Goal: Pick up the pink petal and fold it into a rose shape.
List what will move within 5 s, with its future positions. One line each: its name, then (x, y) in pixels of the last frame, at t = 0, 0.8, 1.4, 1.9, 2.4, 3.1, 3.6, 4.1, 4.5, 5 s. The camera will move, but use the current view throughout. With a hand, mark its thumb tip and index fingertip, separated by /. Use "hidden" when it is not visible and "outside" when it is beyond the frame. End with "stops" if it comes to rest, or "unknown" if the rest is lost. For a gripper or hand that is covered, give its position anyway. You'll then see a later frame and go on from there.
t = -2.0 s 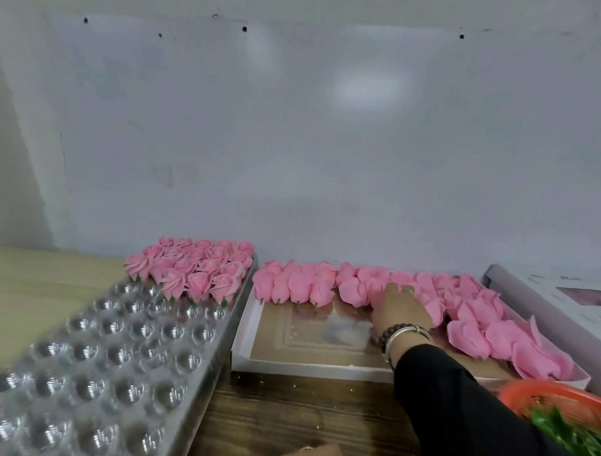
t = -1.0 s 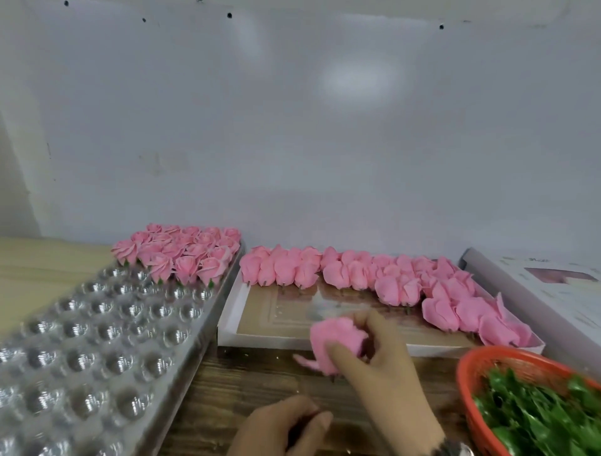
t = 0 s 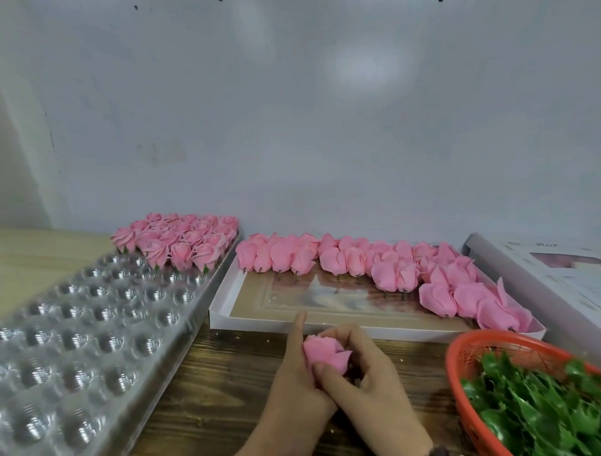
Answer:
pink foam rose: (325, 354) (305, 344) (297, 357) (292, 361) (282, 343) (314, 355) (322, 352) (318, 364) (317, 363) hidden
left hand: (348, 380)/(311, 303) (342, 359)/(344, 335) (311, 342)/(303, 312) (306, 337)/(300, 305) (327, 343)/(295, 282) (351, 398)/(315, 289) (335, 372)/(330, 342) (319, 371)/(318, 353) (323, 365)/(315, 354) (427, 379)/(414, 370)
right hand: (312, 371)/(310, 352) (297, 378)/(309, 343) (294, 384)/(315, 344) (287, 385)/(294, 377) (311, 357)/(316, 363) (322, 351)/(327, 360) (335, 349)/(326, 349) (300, 387)/(295, 344) (318, 370)/(316, 355) unknown

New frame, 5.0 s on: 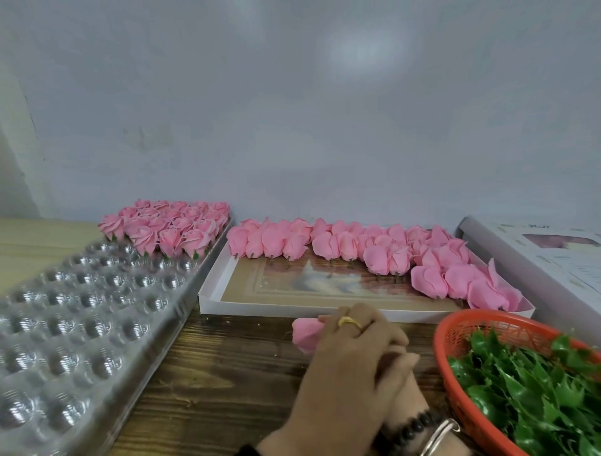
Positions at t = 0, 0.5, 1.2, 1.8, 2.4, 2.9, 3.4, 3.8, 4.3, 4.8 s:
pink foam rose: hidden hidden hidden hidden hidden (324, 327) (325, 317) (318, 324) (308, 325) (317, 325)
green plastic calyx: hidden hidden hidden hidden hidden (264, 299) (272, 321) (289, 326) (283, 322) (295, 325)

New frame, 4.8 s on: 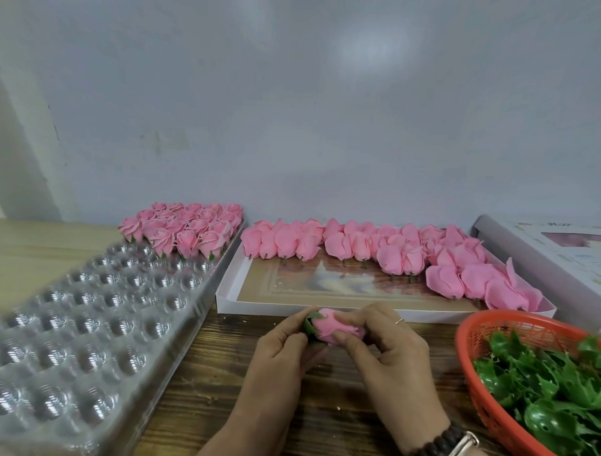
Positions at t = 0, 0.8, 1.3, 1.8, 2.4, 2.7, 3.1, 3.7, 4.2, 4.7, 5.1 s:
pink foam rose: (333, 325) (342, 327) (320, 350) (273, 319) (289, 319) (289, 322) (292, 320) (273, 325) (265, 320) (311, 341) (320, 352)
green plastic calyx: (312, 325) (323, 326) (312, 332) (299, 339) (314, 342) (315, 344) (317, 343) (298, 345) (291, 343) (296, 339) (299, 336)
left hand: (307, 334)/(334, 312) (322, 355)/(347, 312) (320, 339)/(329, 319) (317, 309)/(324, 312) (324, 307)/(341, 315) (341, 318)/(346, 320) (326, 315)/(337, 332) (297, 302)/(301, 332) (286, 296)/(290, 327) (330, 346)/(314, 274) (334, 353)/(308, 271)
right hand: (330, 336)/(327, 324) (331, 337)/(329, 329) (315, 344)/(299, 342) (295, 366)/(311, 329) (293, 365)/(313, 325) (296, 355)/(305, 348) (291, 362)/(305, 350) (304, 358)/(310, 358) (307, 364)/(311, 375) (295, 369)/(297, 302) (300, 358)/(302, 345)

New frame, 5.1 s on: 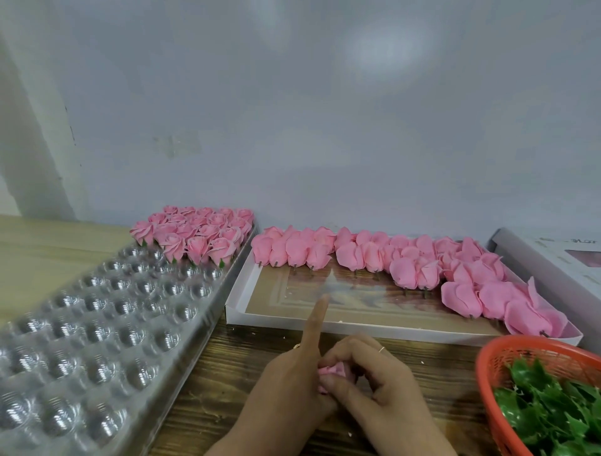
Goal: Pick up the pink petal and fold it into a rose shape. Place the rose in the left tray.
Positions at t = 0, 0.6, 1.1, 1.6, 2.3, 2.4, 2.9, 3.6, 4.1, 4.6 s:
pink foam rose: (332, 375) (339, 347) (334, 352) (253, 252) (141, 231) (141, 233) (151, 239) (151, 242) stops
green plastic calyx: (311, 357) (316, 352) (315, 361) (231, 266) (149, 246) (149, 249) (153, 253) (158, 259) stops
left hand: (346, 375)/(321, 290) (336, 364)/(337, 341) (344, 366)/(347, 346) (273, 262)/(253, 253) (148, 232)/(120, 213) (149, 237)/(124, 216) (160, 249)/(147, 231) (154, 249)/(131, 221) (291, 331)/(298, 318) (322, 356)/(331, 366)
right hand: (311, 380)/(314, 368) (337, 346)/(337, 348) (331, 353)/(329, 348) (348, 337)/(336, 326) (343, 358)/(332, 355) (342, 364)/(333, 360) (342, 375)/(329, 364) (328, 362)/(325, 350) (338, 358)/(332, 356) (346, 346)/(338, 344)

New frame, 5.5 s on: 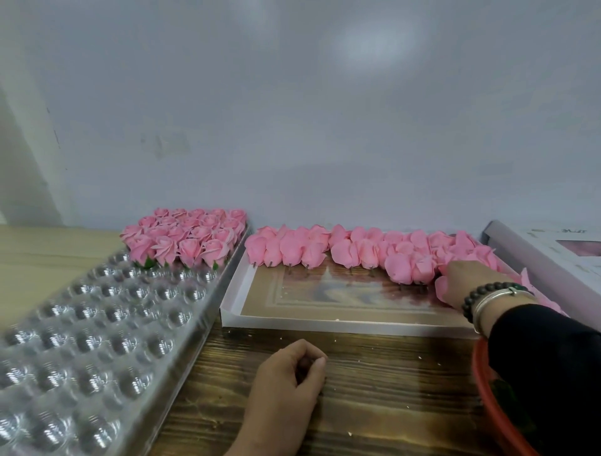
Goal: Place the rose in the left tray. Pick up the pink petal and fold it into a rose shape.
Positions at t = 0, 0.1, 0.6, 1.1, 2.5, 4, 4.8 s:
pink foam rose: (444, 289) (443, 290) (441, 291) (329, 297) (288, 355) (324, 349) (324, 358)
left hand: (325, 359)/(332, 371) (326, 359)/(335, 369) (324, 363)/(329, 372) (338, 348)/(344, 330) (324, 338)/(334, 344) (347, 387)/(315, 317) (325, 359)/(327, 348)
right hand: (442, 277)/(443, 274) (439, 274)/(442, 273) (434, 275)/(437, 270) (325, 307)/(333, 294) (279, 386)/(292, 363) (327, 348)/(331, 344) (310, 378)/(306, 336)

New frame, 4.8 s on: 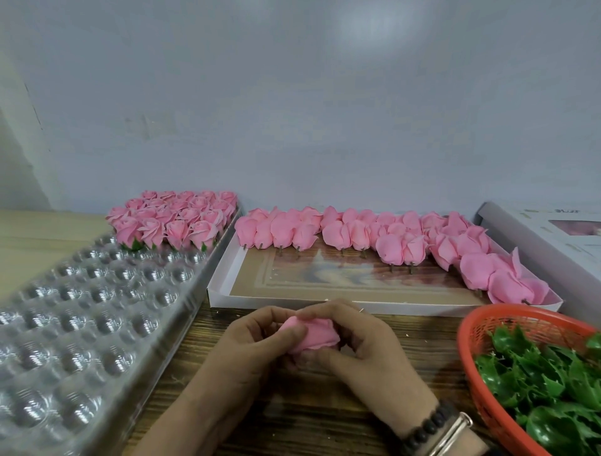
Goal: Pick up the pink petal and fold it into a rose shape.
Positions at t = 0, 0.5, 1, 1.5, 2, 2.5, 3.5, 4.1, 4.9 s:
pink foam rose: (310, 335) (315, 322) hidden hidden hidden hidden hidden (305, 316) (308, 321)
left hand: (309, 336)/(313, 326) (284, 296)/(282, 310) unknown
right hand: (295, 354)/(290, 313) (317, 326)/(322, 329) unknown

